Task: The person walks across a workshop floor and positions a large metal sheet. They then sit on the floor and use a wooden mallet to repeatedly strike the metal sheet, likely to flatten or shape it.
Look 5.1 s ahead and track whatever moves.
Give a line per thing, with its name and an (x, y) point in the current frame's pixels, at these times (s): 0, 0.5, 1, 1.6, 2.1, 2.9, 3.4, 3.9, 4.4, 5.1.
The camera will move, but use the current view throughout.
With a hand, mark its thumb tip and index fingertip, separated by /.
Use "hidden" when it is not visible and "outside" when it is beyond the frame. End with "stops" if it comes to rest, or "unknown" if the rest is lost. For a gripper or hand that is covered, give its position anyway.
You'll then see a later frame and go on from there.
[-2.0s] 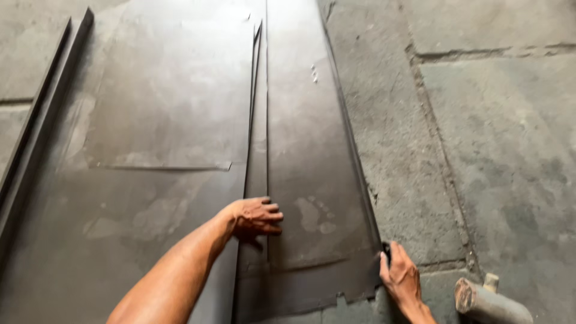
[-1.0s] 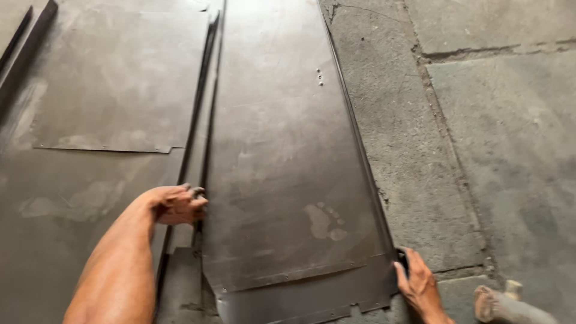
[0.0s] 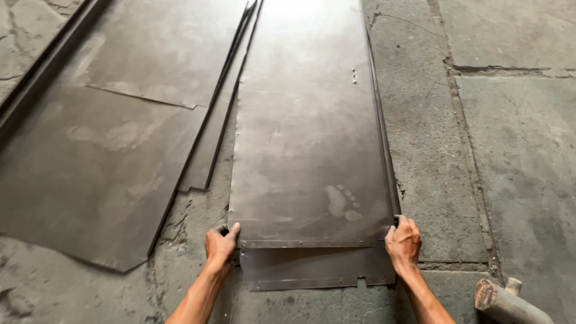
metal sheet with two square cutouts: (315, 267) (315, 267) (315, 267) (315, 267) (324, 137) (335, 118) (343, 125) (343, 101) (329, 101) (304, 126)
metal sheet with three holes and a footprint: (311, 112) (286, 128) (265, 142) (231, 140) stops
left hand: (237, 226)/(234, 233) (194, 258)/(190, 265) (150, 285)/(139, 295) (207, 263)/(202, 247) (267, 304)/(274, 274) (282, 299)/(288, 267) (335, 270)/(334, 237) (329, 232)/(326, 199) (355, 167)/(351, 138) (374, 153)/(362, 130)
right hand: (392, 225)/(397, 219) (358, 253)/(360, 246) (325, 279)/(326, 270) (362, 246)/(362, 243) (381, 252)/(380, 258) (420, 223)/(421, 222) (459, 260)/(462, 254) (454, 226)/(449, 226) (431, 202)/(437, 193) (407, 111)/(405, 89)

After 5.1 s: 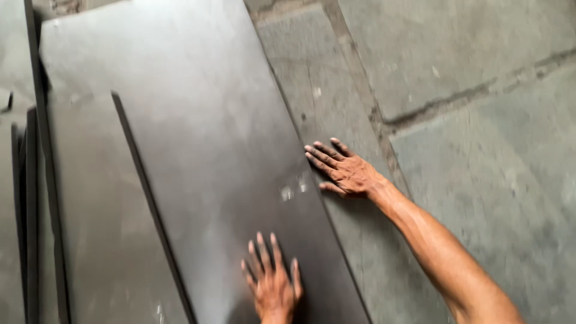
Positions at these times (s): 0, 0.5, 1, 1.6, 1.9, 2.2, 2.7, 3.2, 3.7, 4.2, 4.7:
metal sheet with two square cutouts: (220, 198) (220, 198) (220, 198) (220, 198) (220, 198) (220, 198) (228, 222) (273, 277) outside stops
left hand: (294, 262)/(271, 240) (282, 240)/(265, 221) (284, 241)/(268, 223) (279, 238)/(264, 213) (282, 238)/(266, 211) (285, 247)/(271, 226) (362, 313)/(351, 292) outside/(383, 307) outside/(378, 316) outside outside
right hand: (319, 185)/(308, 154) (283, 67)/(282, 35) (278, 74)/(281, 46) (374, 257)/(389, 234) (376, 254)/(390, 231) (374, 266)/(388, 244) outside outside outside outside outside

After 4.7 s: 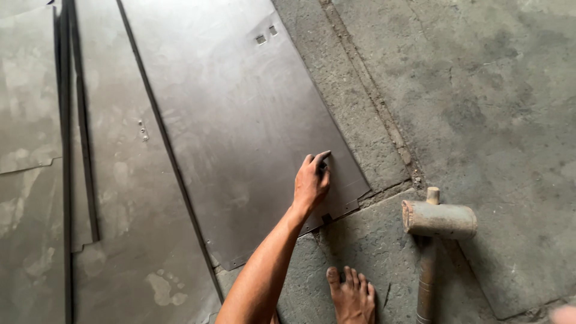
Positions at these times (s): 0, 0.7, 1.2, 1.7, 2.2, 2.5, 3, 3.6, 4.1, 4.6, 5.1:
wooden mallet: (439, 220) (439, 220) (439, 220) (439, 220) (439, 220) (439, 220) (439, 220) (439, 220) (440, 221) outside (425, 178)
left hand: (326, 169)/(327, 152) (326, 168)/(328, 152) (326, 168)/(329, 152) (326, 169)/(328, 153) (326, 168)/(328, 152) (325, 169)/(327, 153) (326, 168)/(329, 153) (326, 169)/(328, 154) (338, 182)/(334, 150) (351, 193)/(332, 143) (350, 191)/(332, 142)
right hand: (330, 271)/(349, 268) (332, 271)/(348, 273) (330, 270)/(350, 270) (331, 270)/(349, 269) (329, 271)/(348, 267) (329, 272)/(348, 268) (431, 229)/(422, 237) (411, 210)/(395, 213) (410, 282)/(433, 267) (435, 222)/(439, 213) (415, 259)/(409, 255)

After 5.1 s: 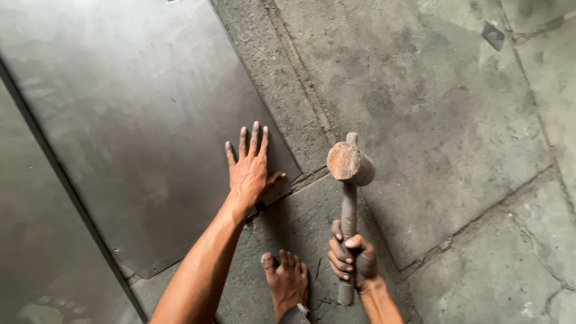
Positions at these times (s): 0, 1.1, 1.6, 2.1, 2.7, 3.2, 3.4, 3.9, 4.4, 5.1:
wooden mallet: (351, 165) (366, 160) (310, 139) (363, 81) (303, 31) (268, 3) outside outside outside (302, 48)
left hand: (284, 180)/(264, 129) (283, 180)/(253, 129) (283, 180)/(250, 127) stops
right hand: (345, 240)/(340, 237) (327, 222)/(333, 215) (311, 210)/(316, 206) (306, 160)/(312, 161) (277, 120)/(283, 121) (256, 90)/(259, 83) (258, 65)/(261, 56) (234, 45)/(235, 29) (264, 74)/(267, 56) (289, 121)/(298, 107)

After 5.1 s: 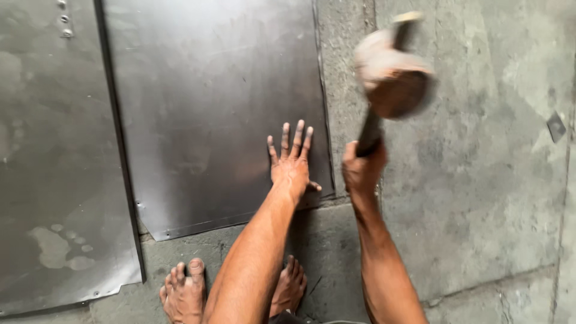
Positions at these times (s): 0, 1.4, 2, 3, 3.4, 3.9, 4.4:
wooden mallet: (392, 75) (356, 177) (362, 184) (380, 174) (421, 178) (353, 136) (417, 133)
right hand: (351, 141)/(364, 130) (347, 240)/(357, 233) (352, 243)/(362, 233) (356, 230)/(361, 236) (363, 218)/(365, 215) (354, 202)/(360, 204) (367, 183)/(371, 178)

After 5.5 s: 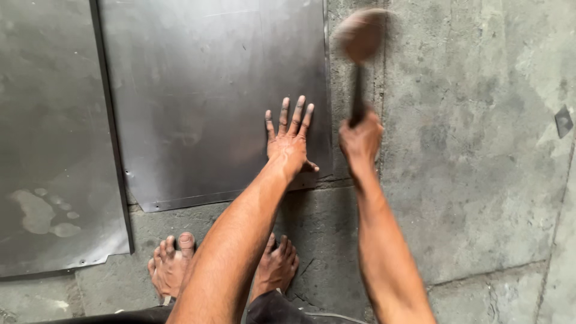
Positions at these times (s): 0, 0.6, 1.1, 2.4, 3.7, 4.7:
wooden mallet: (362, 35) outside outside outside (349, 132) (418, 200)
left hand: (315, 172)/(308, 102) (316, 172)/(309, 102) (317, 171)/(309, 101) (315, 170)/(308, 102) (314, 172)/(308, 102) (163, 210)/(147, 179)
right hand: (358, 111)/(366, 105) (367, 76)/(375, 64) (355, 62)/(362, 49) (354, 99)/(368, 82) (342, 197)/(354, 188) (356, 201)/(368, 193)

